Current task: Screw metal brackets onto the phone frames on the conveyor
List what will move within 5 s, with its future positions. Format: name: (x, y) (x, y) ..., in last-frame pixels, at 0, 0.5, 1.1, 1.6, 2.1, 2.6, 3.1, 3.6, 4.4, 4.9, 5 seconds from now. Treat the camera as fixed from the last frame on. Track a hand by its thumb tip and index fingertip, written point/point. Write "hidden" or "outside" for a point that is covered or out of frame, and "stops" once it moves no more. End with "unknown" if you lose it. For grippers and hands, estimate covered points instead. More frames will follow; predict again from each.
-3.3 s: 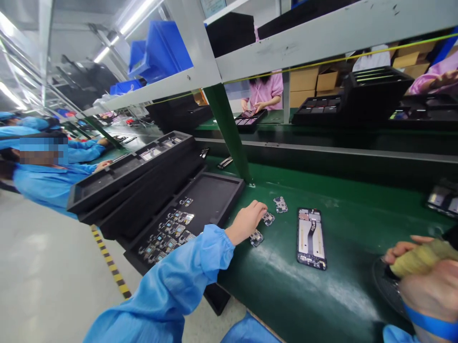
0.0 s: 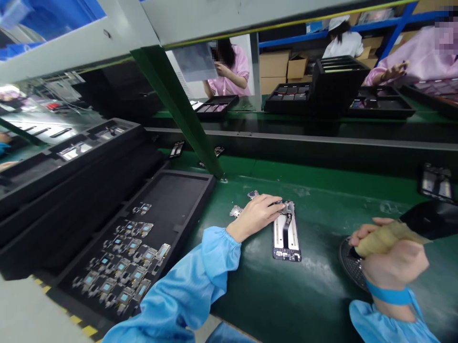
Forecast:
electric screwdriver with taped grip: (401, 232) (401, 231) (396, 227) (408, 233) (398, 233) (384, 234) (406, 228) (407, 230) (352, 232) (405, 229) (404, 229)
black phone frame: (286, 232) (286, 232) (289, 230) (317, 291) (315, 291) (315, 290) (316, 286) (316, 289) (311, 290) (319, 284) (319, 284)
small metal bracket: (288, 207) (287, 207) (287, 207) (322, 255) (321, 254) (320, 255) (322, 253) (321, 254) (311, 254) (321, 250) (322, 250)
left hand: (279, 213)/(282, 207) (279, 213)/(285, 209) (285, 216)/(287, 210) (316, 261)/(322, 255) (318, 263)/(322, 256) (317, 263)/(322, 256) (316, 260)/(320, 256) (315, 261)/(320, 251) (316, 263)/(315, 247) (314, 258)/(318, 241) (314, 259)/(318, 241)
right hand: (413, 239)/(377, 225) (405, 235)/(378, 225) (412, 241)/(374, 223) (439, 255)/(386, 226) (405, 251)/(361, 222) (393, 253)/(354, 226) (423, 246)/(374, 219) (437, 254)/(378, 221) (370, 254)/(334, 224) (422, 247)/(374, 222) (417, 246)/(371, 221)

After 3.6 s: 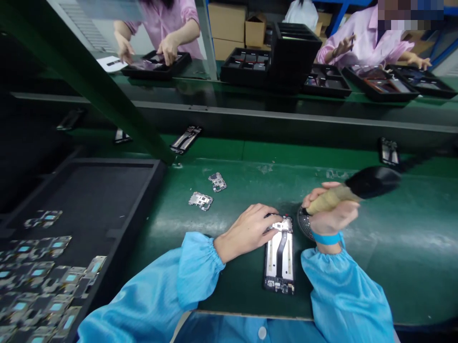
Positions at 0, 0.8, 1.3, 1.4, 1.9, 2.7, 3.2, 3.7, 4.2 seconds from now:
electric screwdriver with taped grip: (347, 191) (308, 201) (346, 191) (344, 191) (330, 210) (324, 203) (406, 194) (409, 191) (398, 195)
black phone frame: (279, 255) (272, 258) (283, 251) (283, 251) (271, 254) (265, 258) (287, 158) (313, 145) (313, 145)
small metal bracket: (283, 225) (262, 229) (289, 222) (290, 221) (262, 226) (257, 228) (291, 145) (316, 133) (316, 133)
round screw tray: (310, 221) (310, 221) (310, 221) (310, 221) (310, 221) (310, 221) (310, 221) (314, 221) (293, 220)
left hand: (278, 230)/(283, 221) (280, 231)/(278, 219) (278, 228)/(281, 213) (278, 229)/(281, 213) (266, 216)/(279, 209) (276, 250)/(280, 244) (278, 179)/(281, 172) (293, 235)/(293, 224) (289, 177)/(290, 170)
right hand: (365, 207)/(327, 188) (322, 217)/(294, 196) (356, 203)/(324, 189) (353, 203)/(322, 188) (344, 227)/(305, 201) (339, 219)/(303, 199) (426, 210)/(370, 188) (425, 205)/(376, 181) (417, 204)/(372, 182)

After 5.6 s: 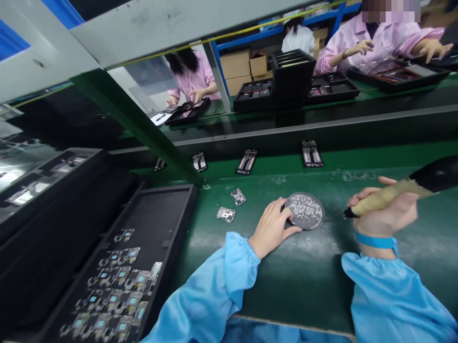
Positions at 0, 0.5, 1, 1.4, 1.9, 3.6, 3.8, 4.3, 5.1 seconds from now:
electric screwdriver with taped grip: (408, 189) (410, 186) (404, 185) (410, 178) (389, 178) (358, 196) stops
round screw tray: (304, 211) (301, 202) (298, 196) (306, 213) (321, 217) (327, 220) stops
black phone frame: (247, 161) (247, 161) (247, 161) (247, 161) (247, 161) (247, 161) (247, 161) (247, 161) (282, 216)
small metal bracket: (238, 196) (238, 196) (238, 196) (238, 196) (238, 196) (241, 196) (253, 195) (286, 195) (288, 197)
left hand: (303, 233)/(292, 221) (303, 222)/(290, 211) (302, 218)/(288, 211) (301, 235)/(290, 219) (301, 221)/(310, 222) (250, 199)/(244, 190) (249, 204)/(257, 197) (278, 199)/(283, 194) (279, 202)/(287, 197)
right hand: (423, 194)/(384, 180) (421, 192)/(382, 180) (412, 190)/(378, 179) (421, 186)/(389, 178) (417, 183)/(368, 172) (360, 197)/(345, 189) (372, 202)/(343, 189) (376, 203)/(343, 188) (378, 204)/(344, 188)

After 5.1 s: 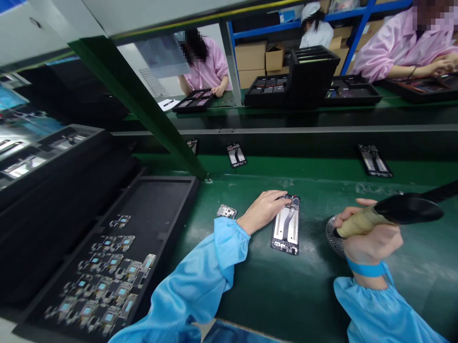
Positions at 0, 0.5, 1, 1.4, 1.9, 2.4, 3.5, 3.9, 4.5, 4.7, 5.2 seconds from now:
electric screwdriver with taped grip: (378, 214) (381, 213) (414, 221) (360, 206) (354, 207) (394, 206) (343, 215) (401, 217) (395, 208) (392, 210) (391, 209)
black phone frame: (287, 225) (290, 228) (302, 266) (303, 267) (303, 267) (310, 271) (311, 273) (310, 271) (312, 267) (314, 271) (316, 273)
small metal bracket: (293, 203) (294, 206) (305, 234) (305, 234) (304, 235) (311, 238) (304, 238) (305, 237) (313, 239) (318, 249) (322, 256)
left hand: (282, 206)/(291, 202) (291, 211)/(293, 208) (302, 242)/(305, 235) (302, 243)/(306, 235) (303, 243)/(307, 236) (306, 246)/(311, 236) (300, 248)/(300, 242) (298, 242)/(301, 227) (313, 250)/(313, 235) (317, 258)/(316, 248) (315, 259)/(314, 252)
right hand: (402, 229)/(359, 203) (401, 227)/(357, 204) (438, 235)/(369, 203) (377, 216)/(336, 196) (368, 219)/(331, 202) (428, 224)/(367, 200) (361, 228)/(319, 207) (433, 240)/(364, 204) (419, 224)/(366, 202) (413, 224)/(365, 202) (411, 222)/(364, 201)

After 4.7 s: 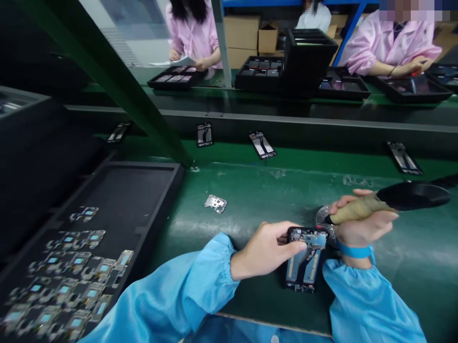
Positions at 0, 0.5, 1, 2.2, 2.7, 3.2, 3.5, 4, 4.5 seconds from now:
electric screwdriver with taped grip: (379, 201) (378, 200) (377, 200) (378, 199) (377, 198) (377, 199) (376, 199) (426, 217) (432, 214)
black phone frame: (303, 259) (305, 261) (292, 246) (292, 245) (290, 248) (291, 246) (291, 244) (291, 251) (291, 251)
small metal bracket: (311, 239) (315, 246) (295, 220) (294, 219) (295, 221) (294, 219) (295, 215) stops
black phone frame: (262, 145) (262, 145) (262, 145) (262, 145) (262, 145) (262, 145) (262, 145) (262, 145) (300, 143)
left hand: (308, 247)/(307, 237) (306, 249)/(305, 242) (294, 224)/(289, 216) (293, 217)/(288, 222) (294, 224)/(288, 223) (288, 217)/(288, 221) (288, 224)/(287, 206) (339, 231)/(333, 224) (318, 163)/(313, 158)
right hand: (399, 215)/(354, 193) (397, 213)/(353, 192) (398, 213)/(353, 191) (397, 210)/(353, 191) (399, 211)/(353, 191) (398, 210)/(353, 191) (394, 210)/(351, 190) outside/(394, 196) outside/(394, 195)

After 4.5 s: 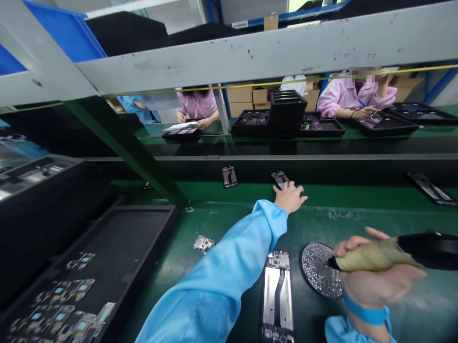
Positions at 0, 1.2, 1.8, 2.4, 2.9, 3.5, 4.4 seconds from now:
electric screwdriver with taped grip: (397, 252) (288, 234) (285, 235) (284, 233) (292, 240) (313, 235) (325, 236)
black phone frame: (282, 181) (229, 220) stops
left hand: (305, 196)/(301, 192) (268, 272)/(274, 262) (268, 271)/(274, 261) (270, 251)/(277, 249) (278, 262)/(277, 256) (275, 258)/(273, 257) (290, 250)/(293, 249)
right hand: (429, 272)/(365, 231) (315, 240)/(281, 225) (313, 240)/(277, 227) (312, 241)/(276, 226) (313, 238)/(283, 226) (356, 250)/(302, 226) (372, 257)/(313, 226)

